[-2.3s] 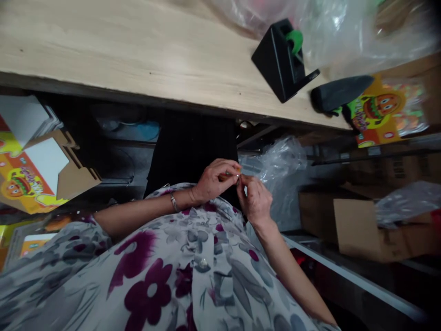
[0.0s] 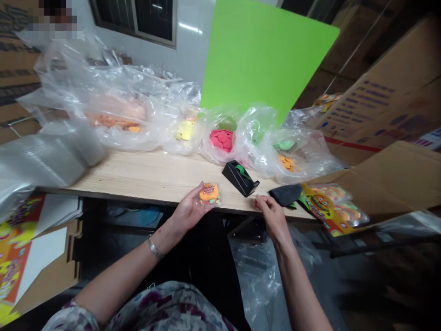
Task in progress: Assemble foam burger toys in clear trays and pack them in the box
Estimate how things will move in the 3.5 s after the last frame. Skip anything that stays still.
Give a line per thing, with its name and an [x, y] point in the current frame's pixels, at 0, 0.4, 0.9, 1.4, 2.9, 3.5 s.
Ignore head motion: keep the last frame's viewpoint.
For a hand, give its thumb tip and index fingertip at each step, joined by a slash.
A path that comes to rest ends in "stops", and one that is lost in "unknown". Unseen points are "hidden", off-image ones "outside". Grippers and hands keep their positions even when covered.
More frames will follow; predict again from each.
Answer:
foam burger in clear clamshell: [209, 194] [219, 199] [217, 201] [219, 220] [223, 216] [225, 222]
left hand: [204, 183]/[213, 185] [214, 186]/[225, 189] [215, 191]/[219, 191] [220, 210]/[221, 209] [220, 204]/[224, 206] [223, 210]/[227, 212]
right hand: [254, 196]/[253, 203] [226, 212]/[225, 220] [229, 224]/[225, 223] [236, 233]/[233, 234] [221, 227]/[229, 227] [222, 230]/[218, 227]

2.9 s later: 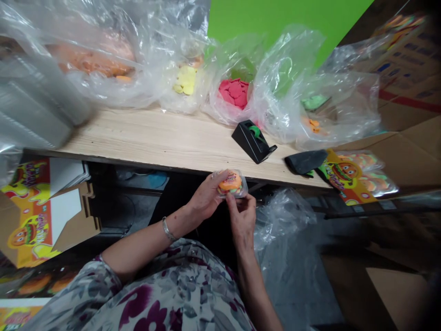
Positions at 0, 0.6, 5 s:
right hand: [230, 194]/[238, 195] [230, 198]/[226, 195] unknown

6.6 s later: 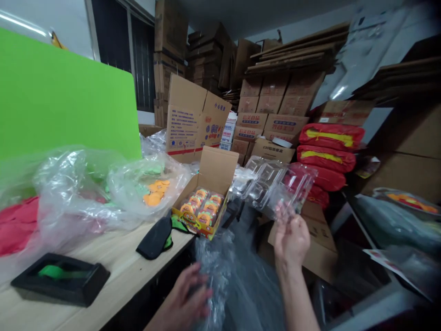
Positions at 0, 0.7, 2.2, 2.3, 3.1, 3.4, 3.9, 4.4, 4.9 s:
clear multi-compartment plastic tray: [274, 187] [193, 213] [200, 199] [200, 198] [194, 201] [193, 200] [196, 200] [199, 198] [202, 195]
left hand: [209, 274]/[203, 255] [180, 194]/[177, 191] [190, 201]/[190, 196] [191, 206]/[191, 199] [191, 207]/[185, 205] [192, 205]/[187, 203] [188, 209]/[188, 206] [199, 201]/[194, 195] [202, 203]/[197, 194]
right hand: [293, 213]/[288, 210] [210, 234]/[207, 222] [203, 213]/[198, 211] [202, 213]/[198, 211] [207, 214]/[205, 205] [211, 212]/[207, 204] [205, 218]/[205, 209] [212, 202]/[213, 200] [201, 194]/[211, 192]

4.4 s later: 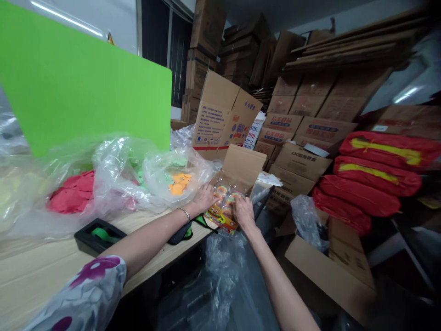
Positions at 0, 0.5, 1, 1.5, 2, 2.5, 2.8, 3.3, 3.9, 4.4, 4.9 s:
clear multi-compartment plastic tray: [226, 195] [227, 194] [224, 195] [224, 199] [225, 196] [224, 197] [222, 198] [221, 204] stops
left hand: [221, 198]/[216, 191] [224, 201]/[219, 191] [225, 203]/[218, 191] [227, 204]/[219, 193] [225, 200]/[219, 193] [221, 197]/[220, 190] [202, 213]/[205, 200] outside unknown
right hand: [233, 201]/[235, 200] [223, 192]/[232, 191] [215, 184]/[222, 176] [214, 187]/[218, 187] [232, 197]/[233, 196] [231, 202]/[233, 195] [226, 206]/[225, 198] unknown

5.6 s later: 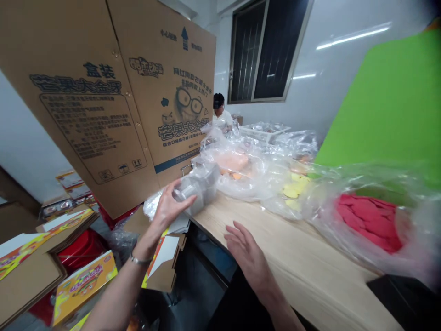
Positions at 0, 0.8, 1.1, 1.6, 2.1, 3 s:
black tape dispenser with green roll: [410, 302] [410, 302] [410, 302] [410, 302] outside outside
stack of clear clamshell containers: [189, 193] [283, 284] [296, 290] [289, 283] [274, 274] [271, 262]
left hand: [196, 196]/[183, 182] [270, 267]/[302, 298] [293, 281]/[307, 283] [295, 284]/[293, 272] [282, 272]/[286, 269] [274, 261]/[274, 258]
right hand: [234, 241]/[234, 224] [293, 294]/[287, 290] [321, 316]/[333, 313] outside/[340, 323] outside [296, 316]/[294, 291]

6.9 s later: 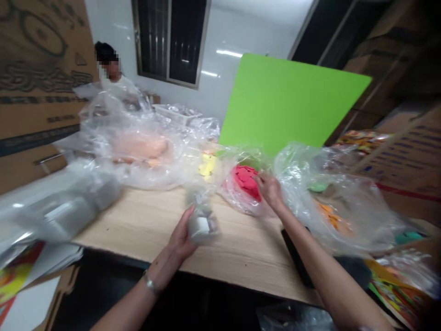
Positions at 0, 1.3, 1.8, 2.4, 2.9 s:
stack of clear clamshell containers: [201, 217] [197, 231] [197, 235] [189, 236] [169, 233]
single clear clamshell container: hidden [247, 243] [240, 253] stops
left hand: [195, 205]/[205, 208] [195, 224]/[200, 224] [205, 234]/[199, 224] [194, 232]/[192, 226] [175, 229]/[175, 222]
right hand: [248, 178]/[249, 180] [242, 257]/[247, 260] [215, 258]/[208, 260] [214, 257]/[218, 246] [202, 250]/[203, 266]

